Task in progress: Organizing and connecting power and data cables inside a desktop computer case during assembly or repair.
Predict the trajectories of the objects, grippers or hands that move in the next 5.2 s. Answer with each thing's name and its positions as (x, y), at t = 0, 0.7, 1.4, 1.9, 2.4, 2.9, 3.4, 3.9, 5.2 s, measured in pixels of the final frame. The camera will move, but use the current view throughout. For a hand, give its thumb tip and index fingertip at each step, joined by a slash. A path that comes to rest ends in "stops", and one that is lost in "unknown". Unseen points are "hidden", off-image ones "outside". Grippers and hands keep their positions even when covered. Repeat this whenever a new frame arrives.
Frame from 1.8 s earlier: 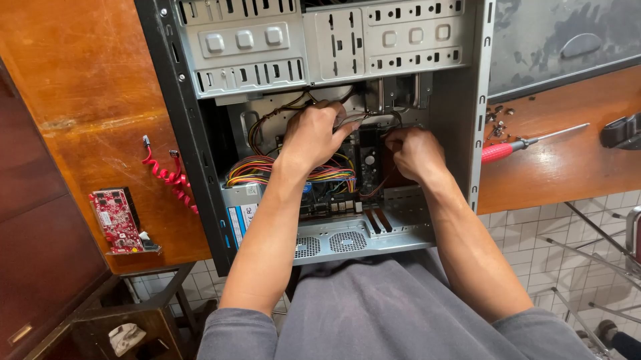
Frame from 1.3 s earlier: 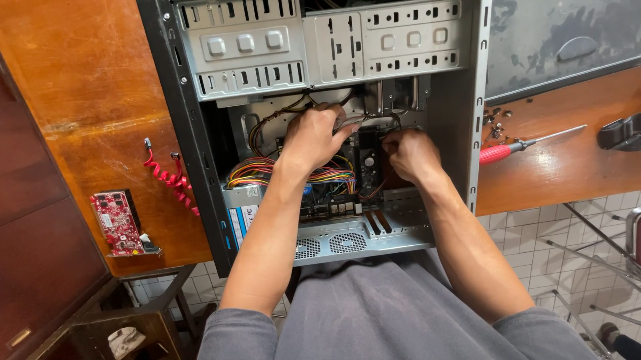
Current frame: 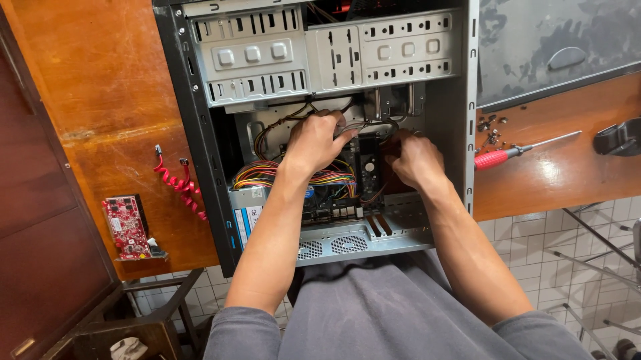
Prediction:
multicolored power supply wire bundle: (262, 172) (262, 172) (262, 172) (261, 173) (269, 177) (266, 185) (270, 191) (285, 186) (290, 197)
black, red and yellow drive power cable: (322, 113) (321, 114) (334, 122) (315, 131) (315, 131) (315, 131) (315, 131) (304, 131) (306, 123)
left hand: (352, 135)/(342, 128) (354, 138)/(344, 130) (359, 124)/(351, 123) (355, 187)/(336, 155) (344, 215)/(322, 190) (346, 218)/(325, 193) (334, 213)/(321, 196) (308, 136)/(294, 137) (316, 134)/(304, 132)
right hand: (388, 159)/(395, 146) (385, 140)/(382, 137) (377, 150)/(364, 142) (372, 156)/(356, 156) (370, 163)/(360, 149) (309, 170)/(301, 147) (304, 170)/(307, 164) (291, 190)/(302, 184) (305, 196)/(301, 184)

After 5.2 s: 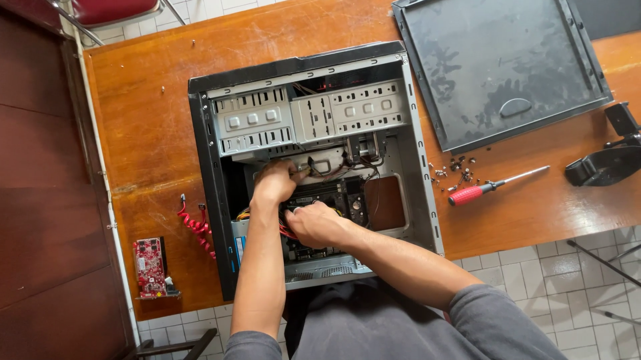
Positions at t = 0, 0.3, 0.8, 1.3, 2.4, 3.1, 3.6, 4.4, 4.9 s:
red coiled SATA cable: (190, 223) (190, 223) (190, 223) (190, 224) (177, 195) (373, 184) (370, 188) (361, 185) hidden
multicolored power supply wire bundle: (285, 230) (285, 224) (285, 221) (270, 218) stops
black, red and yellow drive power cable: (298, 168) (298, 164) (310, 160) stops
left hand: (306, 176)/(298, 176) (298, 168)/(287, 168) (289, 176)/(290, 170) (213, 222)/(198, 230) (174, 208)/(169, 196) (346, 171)/(346, 167) (343, 180)/(348, 171) (355, 189)/(361, 180) (346, 185)/(344, 170)
right hand: (298, 228)/(296, 219) (293, 222)/(298, 213) (293, 219)/(302, 206) (292, 218)/(302, 206) (298, 205)/(292, 180) (372, 168)/(365, 171) (361, 184)/(364, 189) (356, 186)/(356, 183) (358, 180)/(359, 182)

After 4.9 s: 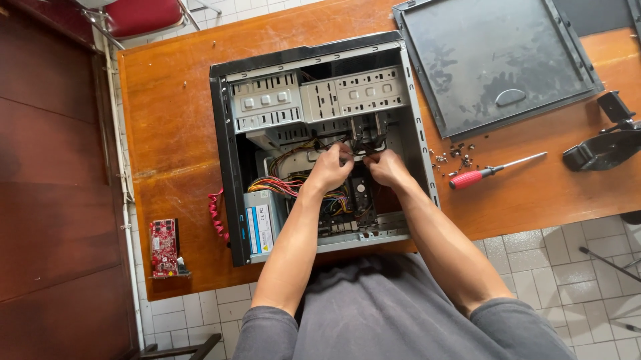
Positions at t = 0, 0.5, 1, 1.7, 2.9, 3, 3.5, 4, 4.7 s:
left hand: (351, 161)/(349, 150) (355, 163)/(350, 145) (357, 163)/(351, 144) (359, 160)/(352, 144) (357, 166)/(359, 137) (358, 167)/(357, 137) (358, 164)/(359, 152) stops

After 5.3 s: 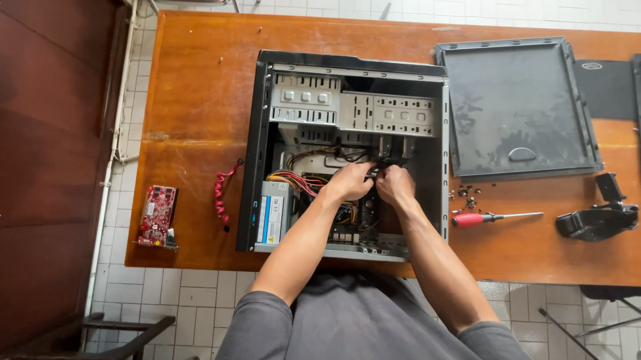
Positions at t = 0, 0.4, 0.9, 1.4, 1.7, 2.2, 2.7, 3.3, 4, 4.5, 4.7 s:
red coiled SATA cable: (220, 196) (220, 196) (220, 196) (216, 187) (174, 149) (358, 126) (378, 160) (382, 165) (374, 201) stops
left hand: (370, 181)/(375, 164) (368, 167)/(378, 159) (209, 133)/(209, 119) (222, 195)/(215, 195) (184, 153)/(179, 152) (358, 135)/(356, 133) (375, 173)/(373, 167) (381, 178)/(377, 171) (380, 191)/(373, 183) stops
right hand: (379, 175)/(382, 184) (378, 174)/(381, 183) (377, 174)/(379, 182) (384, 176)/(383, 182) (383, 171)/(384, 175) (399, 147)/(401, 146) (405, 146)/(403, 137) (414, 143)/(405, 142) (395, 177)/(391, 184) (391, 182)/(396, 193) (390, 178)/(391, 189)

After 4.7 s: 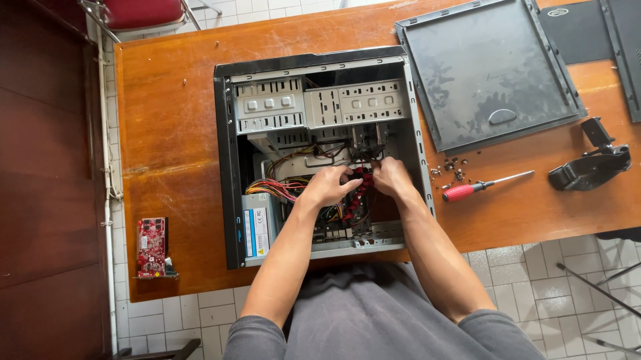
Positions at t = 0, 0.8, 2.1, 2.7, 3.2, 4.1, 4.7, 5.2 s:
red coiled SATA cable: hidden hidden (359, 170) (356, 176) (349, 171) (324, 168) (259, 181) (191, 235)
red coiled SATA cable: (358, 193) (343, 183) (340, 193) (340, 194) (335, 187) (312, 177) (243, 173) (181, 233)
left hand: (359, 181)/(352, 174) (337, 151)/(336, 167) (358, 166)/(361, 151) (345, 161)/(349, 160) (326, 148)/(332, 151) (306, 136)/(302, 135) (229, 159)/(243, 142) (201, 222)/(186, 228)
right hand: (371, 167)/(375, 177) (357, 162)/(366, 166) (366, 150)/(366, 159) (370, 166)/(373, 173) (377, 171)/(376, 176) (348, 185)/(345, 177) (343, 190)/(343, 175) (343, 179)/(347, 177)

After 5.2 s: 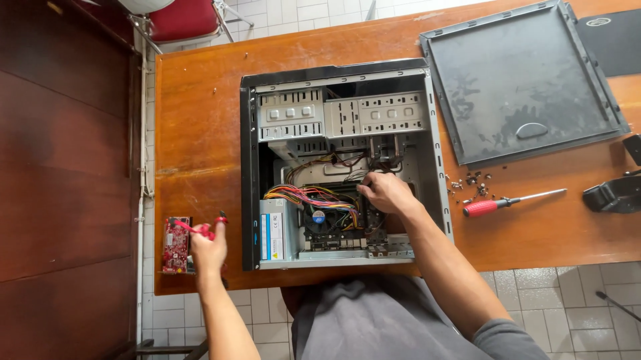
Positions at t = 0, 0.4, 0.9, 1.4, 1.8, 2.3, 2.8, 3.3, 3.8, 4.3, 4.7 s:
red coiled SATA cable: (212, 234) (235, 221) (236, 234) stops
red coiled SATA cable: (203, 232) (231, 218) (235, 242) stops
black, red and yellow drive power cable: (334, 158) (334, 158) (334, 158) (348, 174) (358, 170) (362, 178) (362, 176) (365, 173) (366, 165) (361, 180) (359, 178)
left hand: (223, 223)/(209, 228) (246, 227)/(227, 221) (320, 169)/(317, 160) (355, 178)/(350, 177) (356, 171)/(357, 173) (364, 192)/(361, 178) (365, 189)/(363, 188) (364, 187)/(363, 176) (361, 165)/(358, 161) (357, 184)/(354, 168) (356, 179)/(348, 175)
right hand: (360, 188)/(365, 186) (358, 192)/(362, 190) (357, 192)/(359, 190) (361, 191)/(362, 188) (368, 170)/(372, 176) (375, 180)/(379, 186) (374, 170)/(373, 180) (384, 157)/(383, 162) (395, 148)/(384, 149) (378, 173)/(378, 183) (377, 181)/(384, 187)

